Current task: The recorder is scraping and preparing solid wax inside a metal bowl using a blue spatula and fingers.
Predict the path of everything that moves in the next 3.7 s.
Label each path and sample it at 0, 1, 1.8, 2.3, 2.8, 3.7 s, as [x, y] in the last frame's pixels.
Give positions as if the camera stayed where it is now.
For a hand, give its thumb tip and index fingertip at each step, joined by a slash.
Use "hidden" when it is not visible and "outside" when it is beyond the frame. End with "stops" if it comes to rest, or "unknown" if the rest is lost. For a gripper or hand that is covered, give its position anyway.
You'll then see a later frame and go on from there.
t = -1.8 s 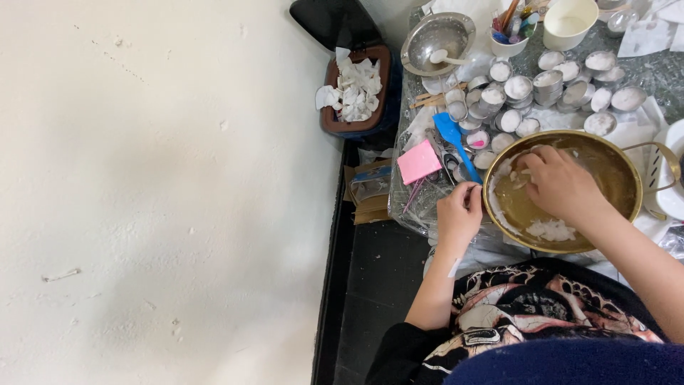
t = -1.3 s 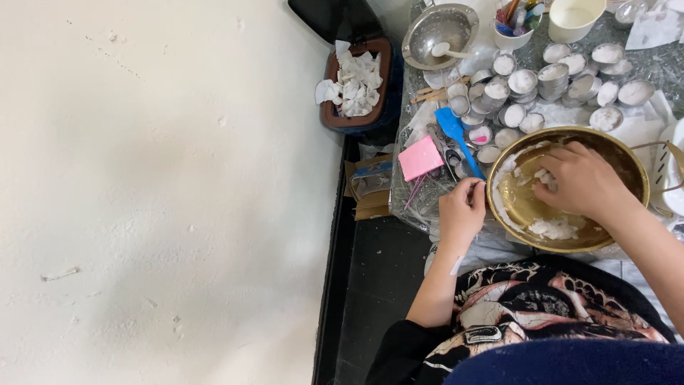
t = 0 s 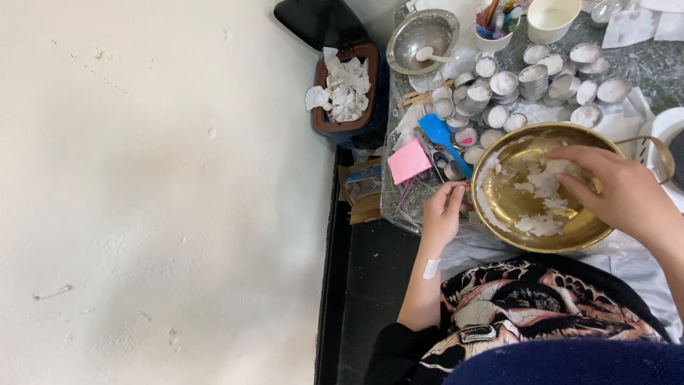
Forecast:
brass pan with two handles: [549, 187] outside [639, 152] [622, 158] [592, 178] [557, 182]
left hand: [462, 188]/[469, 186] [570, 155]/[581, 142] [528, 191]/[536, 179] [547, 221]/[542, 207] [500, 194]/[515, 191] [448, 192]/[460, 193]
right hand: [557, 180]/[553, 155] [682, 230]/outside [631, 237]/[615, 230] [616, 240]/[609, 227] [586, 255]/[578, 244] [557, 248]/[559, 234]

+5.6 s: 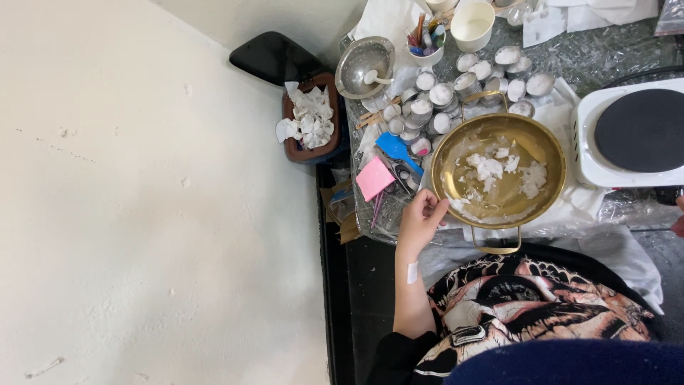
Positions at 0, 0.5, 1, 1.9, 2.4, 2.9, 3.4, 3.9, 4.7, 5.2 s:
tealight tin with white wax: hidden hidden [415, 153] [457, 149] [473, 150] [487, 150] [489, 157] [492, 159] stops
tealight tin with white wax: hidden hidden hidden [431, 156] [409, 157] stops
left hand: [447, 201]/[436, 208] [450, 204]/[437, 210] [426, 152]/[408, 145] [440, 151]/[445, 132] [426, 153]/[421, 143] [412, 160]/[395, 151] [387, 193]/[382, 194] [395, 162]/[389, 158] [397, 160]/[394, 158] [390, 150]/[391, 146]

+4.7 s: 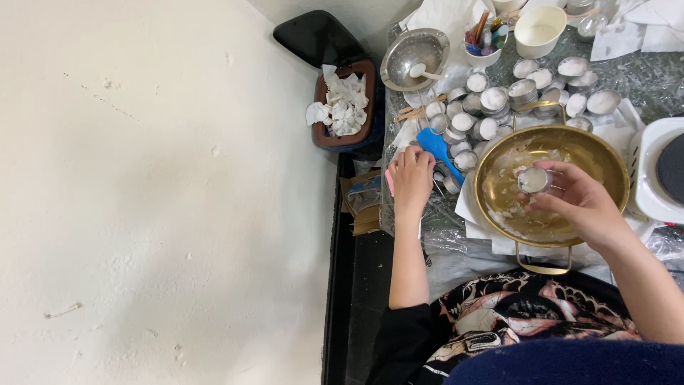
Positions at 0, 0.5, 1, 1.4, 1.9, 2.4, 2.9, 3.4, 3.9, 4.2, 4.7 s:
blue spatula: [439, 151] [439, 151] [439, 151] [442, 144] [436, 151] [415, 89] [419, 84] stops
tealight tin with white wax: [533, 180] [531, 181] [529, 182] [531, 181] [535, 184] [539, 185] [537, 181] [540, 178] [564, 176] [576, 180] [555, 183]
pin tool with pink head: hidden [462, 156] [462, 156] [462, 156] [462, 156] [462, 156] [462, 156] [462, 156] [473, 198] [556, 227] hidden
left hand: [434, 162]/[431, 160] [428, 152]/[431, 147] [418, 154]/[423, 143] [448, 150]/[427, 151] [442, 150]/[433, 161] [422, 97]/[402, 83] [409, 115]/[393, 108] [445, 158]/[445, 153] [492, 188]/[496, 181] [558, 222]/[566, 201] [547, 197]/[543, 193]
right hand: [540, 197]/[536, 166] [539, 198]/[534, 167] [537, 198]/[532, 167] [538, 199]/[532, 168] [540, 200]/[535, 169] [546, 202]/[540, 171] [544, 198]/[538, 169] [544, 196]/[542, 167] [585, 177]/[554, 177] [595, 181]/[560, 169] [564, 197]/[562, 176]

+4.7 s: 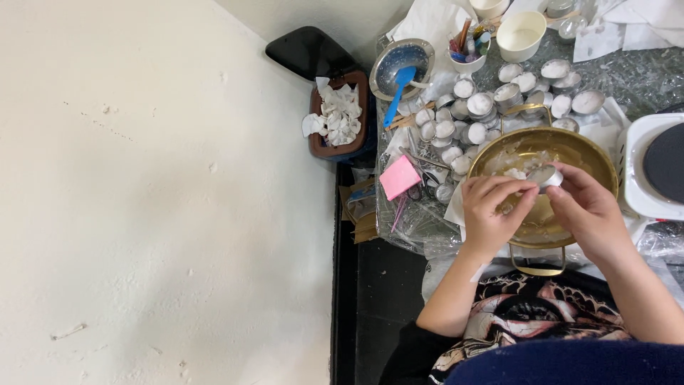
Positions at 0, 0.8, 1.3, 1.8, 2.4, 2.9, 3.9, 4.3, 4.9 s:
tealight tin with white wax: [545, 178] [542, 180] [537, 181] [534, 188] [527, 190] [526, 189] [527, 198] [524, 201] [520, 207]
pin tool with pink head: hidden hidden hidden hidden [552, 183] [549, 192] [542, 210] stops
left hand: [534, 192]/[529, 188] [527, 192]/[523, 187] [519, 194]/[517, 191] [520, 191]/[520, 169] [520, 198]/[524, 174] [528, 206]/[523, 182] [533, 212]/[528, 185] [533, 213]/[527, 185] [529, 217]/[523, 203]
right hand: [554, 191]/[552, 170] [544, 197]/[549, 170] [543, 197]/[548, 169] [537, 206]/[545, 174] [566, 195]/[568, 178] [561, 202]/[548, 181] [555, 214]/[553, 209] [552, 216]/[550, 211] [548, 218]/[544, 216]

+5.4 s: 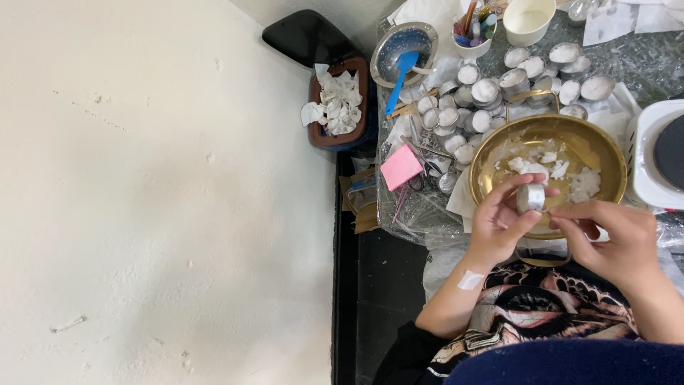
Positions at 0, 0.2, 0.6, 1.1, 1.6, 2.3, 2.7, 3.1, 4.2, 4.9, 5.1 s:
tealight tin with white wax: [531, 198] [530, 197] [526, 202] [526, 200] [524, 204] [517, 211] [525, 204] [519, 214] [508, 177] [523, 192] [523, 193]
left hand: [538, 214]/[532, 180] [537, 214]/[533, 184] [537, 215]/[527, 191] [535, 212]/[525, 179] [541, 218]/[528, 194] [540, 221]/[525, 196] [523, 221]/[519, 190] [536, 225]/[527, 209] [499, 185]/[508, 166] [499, 191]/[521, 177] [500, 193]/[522, 180]
right hand: [558, 217]/[561, 213] [557, 218]/[561, 213] [555, 216]/[561, 215] [554, 214]/[557, 209] [555, 216]/[552, 207] [551, 220]/[553, 215] [551, 217]/[551, 212] [548, 225]/[546, 216] [564, 191]/[565, 188] [563, 194]/[561, 188] [558, 195]/[572, 205]

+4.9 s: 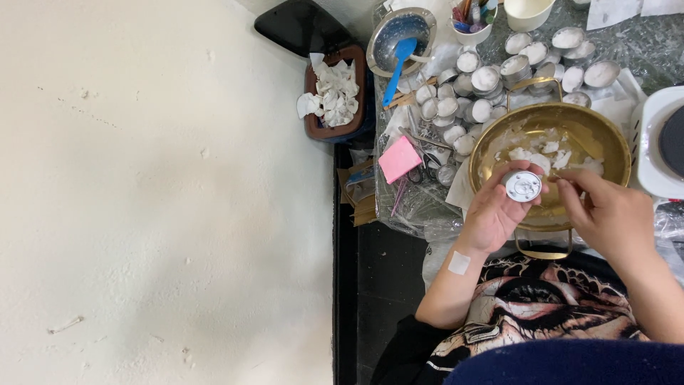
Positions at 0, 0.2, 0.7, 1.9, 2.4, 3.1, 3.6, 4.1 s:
pin tool with pink head: hidden hidden [544, 179] hidden hidden [539, 196] hidden hidden
left hand: [499, 186]/[521, 171] [500, 187]/[522, 173] [507, 195]/[516, 181] [509, 185]/[509, 185] [503, 176]/[511, 177] [529, 195]/[535, 169] [532, 201]/[526, 169] [509, 192]/[528, 166]
right hand: [564, 187]/[562, 181] [559, 188]/[573, 198] [567, 186]/[562, 177] [567, 191]/[559, 175] [557, 187]/[571, 185] [553, 201]/[556, 198] [550, 202]/[554, 197] [562, 197]/[565, 191]

